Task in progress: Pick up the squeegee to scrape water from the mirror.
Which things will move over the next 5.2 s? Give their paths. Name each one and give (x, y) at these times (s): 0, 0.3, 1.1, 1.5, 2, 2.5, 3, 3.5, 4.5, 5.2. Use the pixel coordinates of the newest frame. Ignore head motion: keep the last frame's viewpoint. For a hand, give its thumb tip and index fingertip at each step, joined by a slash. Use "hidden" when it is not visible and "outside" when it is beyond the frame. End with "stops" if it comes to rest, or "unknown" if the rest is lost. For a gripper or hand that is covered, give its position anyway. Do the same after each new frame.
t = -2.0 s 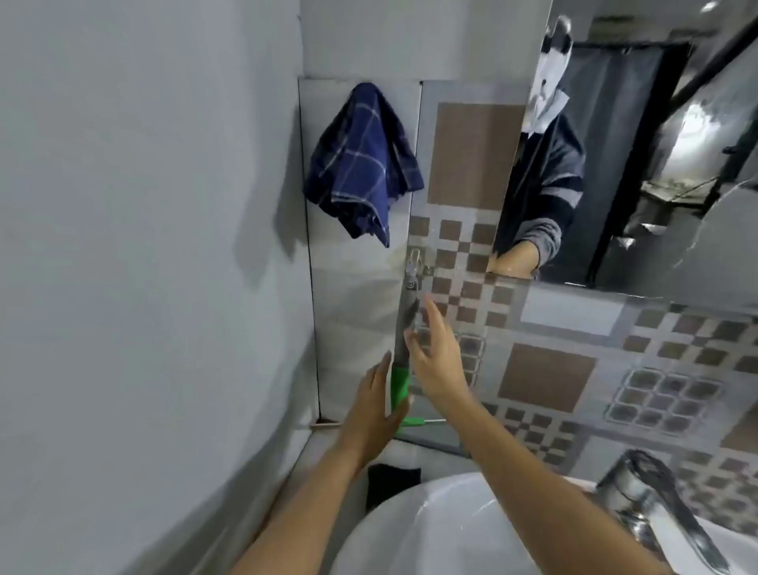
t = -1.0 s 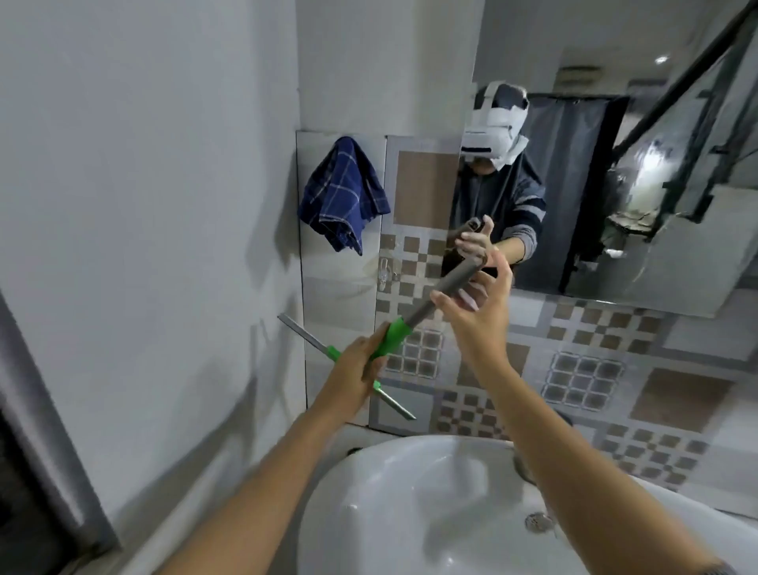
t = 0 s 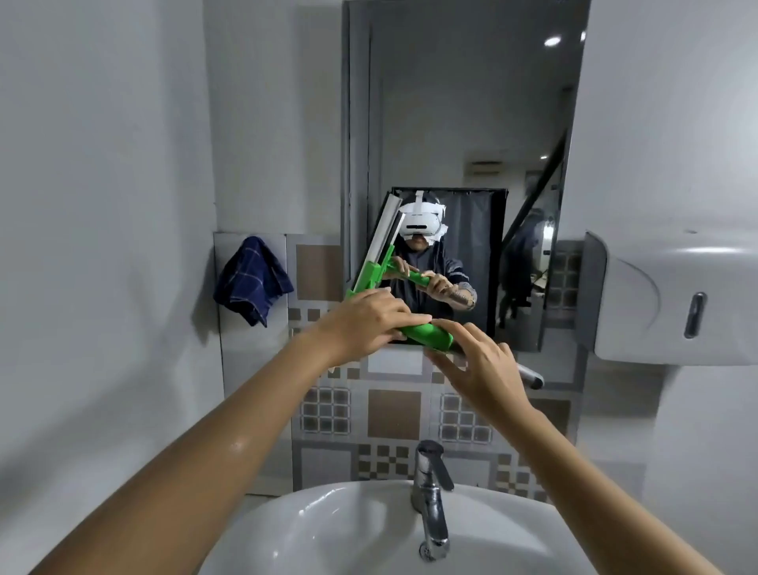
green and gray squeegee: (429, 336) (423, 271) (411, 86) (397, 77) (398, 78) (447, 76) (514, 74) (555, 87) (493, 140) (399, 142)
left hand: (399, 329)/(430, 305) (407, 271)/(413, 230) (379, 223)/(363, 187) (379, 225)/(363, 187) (379, 227)/(363, 189) (379, 229)/(363, 188) (382, 225)/(365, 189) (384, 226)/(366, 192) (381, 233)/(364, 192) (381, 238)/(362, 199)
right hand: (427, 350)/(433, 318) (432, 289)/(439, 264) (430, 88)/(429, 74) (415, 78)/(413, 64) (415, 79)/(411, 66) (465, 80)/(464, 65) (535, 82)/(532, 72) (569, 107)/(567, 109) (480, 154)/(475, 177) (397, 158)/(407, 172)

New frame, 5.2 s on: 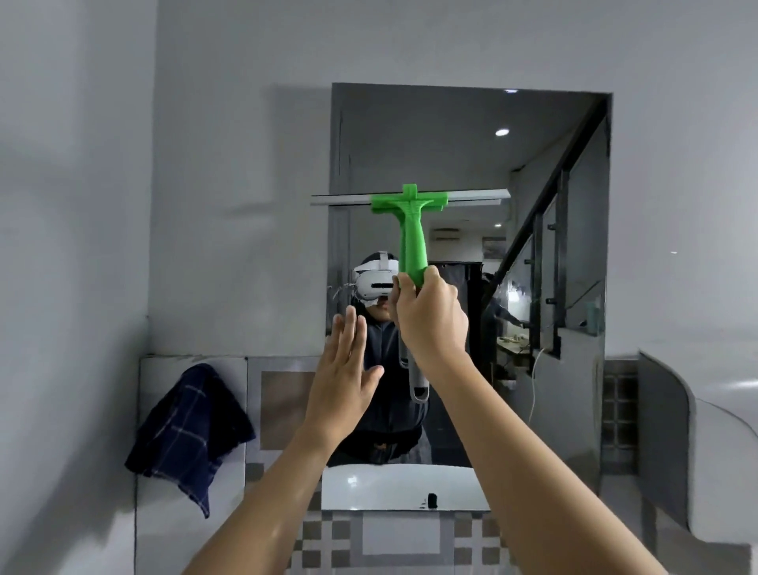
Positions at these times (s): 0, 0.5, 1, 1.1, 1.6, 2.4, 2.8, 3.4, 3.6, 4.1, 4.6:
green and gray squeegee: (413, 249) (432, 275) (503, 283) (532, 296) (556, 301) (584, 371) (544, 390) (436, 352) (420, 351) (431, 360) (491, 355)
left hand: (382, 364)/(356, 313) (383, 389)/(360, 334) (385, 408)/(361, 351) (403, 424)/(378, 367) (393, 402)/(364, 349) (382, 393)/(354, 342) (382, 393)/(355, 343) (370, 421)/(357, 366) (368, 422)/(355, 371) (373, 464)/(354, 412) (376, 467)/(354, 413)
right hand: (407, 267)/(418, 282) (442, 295)/(456, 292) (519, 296)/(528, 288) (557, 315)/(562, 306) (580, 321)/(581, 312) (582, 397)/(588, 401) (529, 406)/(525, 431) (416, 365)/(417, 386) (404, 374)/(415, 387) (439, 389)/(460, 392) (512, 378)/(530, 369)

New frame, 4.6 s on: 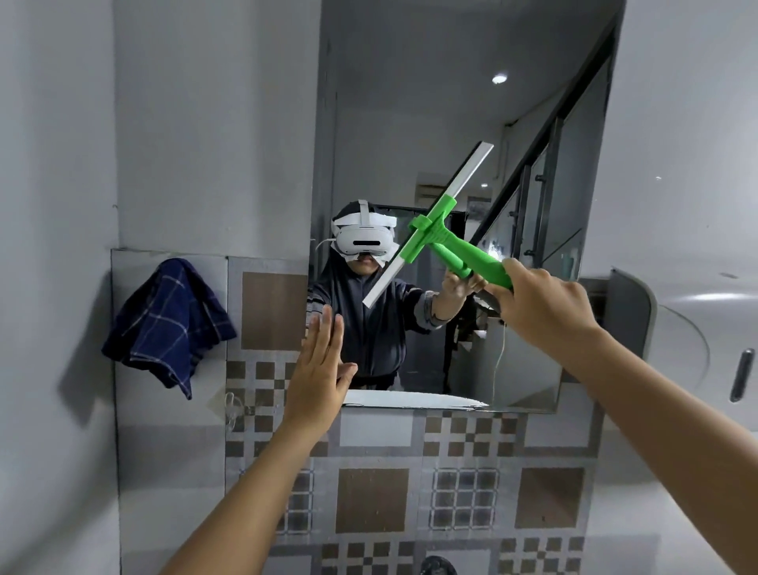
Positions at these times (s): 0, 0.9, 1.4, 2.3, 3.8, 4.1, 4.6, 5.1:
green and gray squeegee: (475, 258) (523, 354) (504, 379) (409, 404) (522, 405) (537, 422) (539, 460) (550, 514)
left hand: (355, 369)/(336, 315) (354, 369)/(336, 315) (336, 300)/(327, 255) (336, 286)/(326, 234) (356, 304)/(332, 264) (355, 316)/(335, 271) (362, 340)/(343, 293) (434, 412)/(425, 371)
right hand: (493, 278)/(510, 272) (517, 380)/(532, 384) (493, 398)/(500, 419) (389, 418)/(389, 437) (531, 423)/(540, 408) (539, 441)/(550, 424) (530, 481)/(540, 489) (547, 547)/(561, 562)

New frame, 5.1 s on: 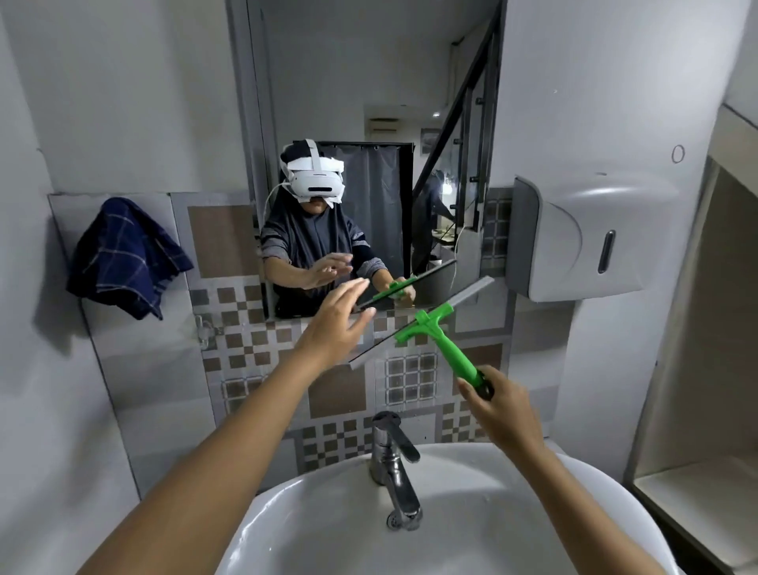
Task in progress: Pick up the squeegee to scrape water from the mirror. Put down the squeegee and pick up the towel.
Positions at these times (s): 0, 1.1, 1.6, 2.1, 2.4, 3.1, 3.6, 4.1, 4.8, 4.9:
green and gray squeegee: (456, 358) (273, 351) (208, 423) (213, 457) (214, 455) (222, 428) stops
blue plaid towel: (128, 256) (128, 256) (128, 256) (128, 256) (128, 256) (136, 260) (160, 252) (204, 267) (294, 307) (297, 311)
left hand: (371, 303)/(363, 275) (263, 373)/(264, 358) (197, 457)/(184, 423) (207, 484)/(195, 454) (208, 475)/(198, 449) (103, 213)/(90, 188) (136, 217)/(124, 175) (174, 207)/(188, 194) (275, 260)/(279, 226) (276, 266)/(279, 234)
right hand: (456, 382)/(466, 390) (248, 337)/(291, 282) (185, 419)/(211, 358) (188, 448)/(210, 390) (193, 444)/(212, 390) (163, 241)/(162, 221) (174, 187)/(163, 187) (192, 141)/(176, 141) (315, 295)/(323, 264) (316, 301)/(322, 273)

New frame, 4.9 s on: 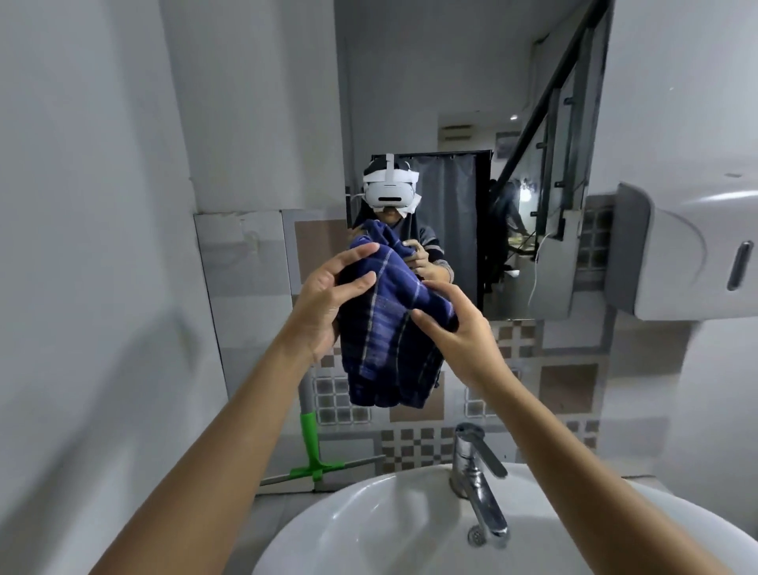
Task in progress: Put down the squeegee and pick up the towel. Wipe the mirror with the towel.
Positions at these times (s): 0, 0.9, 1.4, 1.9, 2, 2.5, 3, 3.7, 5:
blue plaid towel: (391, 318) (465, 221) (427, 8) (416, 21) (413, 22) outside outside (412, 6) (380, 64)
left hand: (379, 277)/(382, 247) (430, 205)/(421, 161) outside outside (389, 0)/outside (374, 98)/(357, 55) (376, 106)/(357, 62) (384, 135)/(363, 90) (391, 184)/(372, 141)
right hand: (411, 310)/(417, 283) (492, 183)/(493, 163) outside outside outside outside outside outside (354, 93)/(344, 48)

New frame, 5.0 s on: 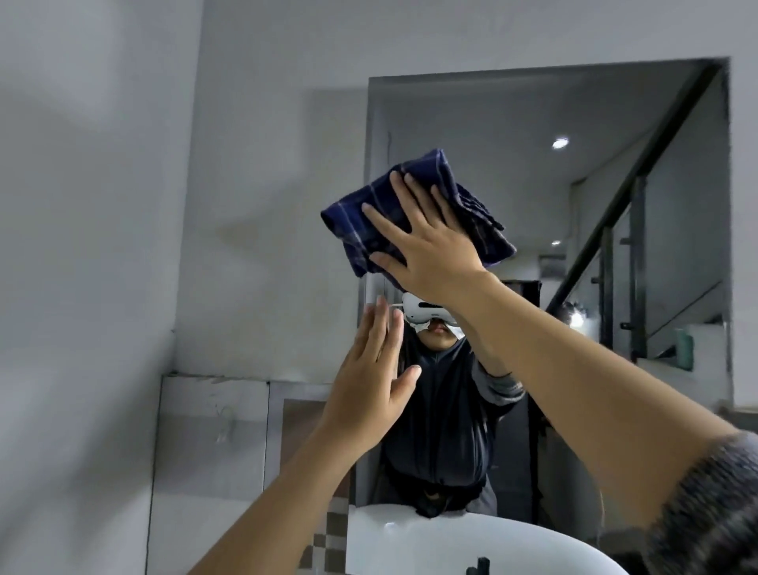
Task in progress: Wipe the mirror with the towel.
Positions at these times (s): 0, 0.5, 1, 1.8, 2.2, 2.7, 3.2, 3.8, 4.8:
blue plaid towel: (415, 219) (629, 223) (499, 269) (655, 321) (467, 320) (582, 324) (629, 431) (465, 449) (467, 564)
left hand: (419, 366)/(396, 307) (420, 366)/(397, 308) (410, 415)/(393, 350) (419, 433)/(392, 369) (409, 485)/(388, 422) (412, 495)/(382, 436) (390, 380)/(380, 332) (397, 314)/(388, 265) (385, 536)/(387, 508)
right hand: (377, 252)/(371, 203) (569, 217)/(601, 167) (438, 248)/(479, 214) (590, 297)/(646, 267) (411, 311)/(441, 267) (543, 363)/(527, 309) (568, 397)/(621, 374) (462, 485)/(433, 443) (403, 542)/(438, 508)

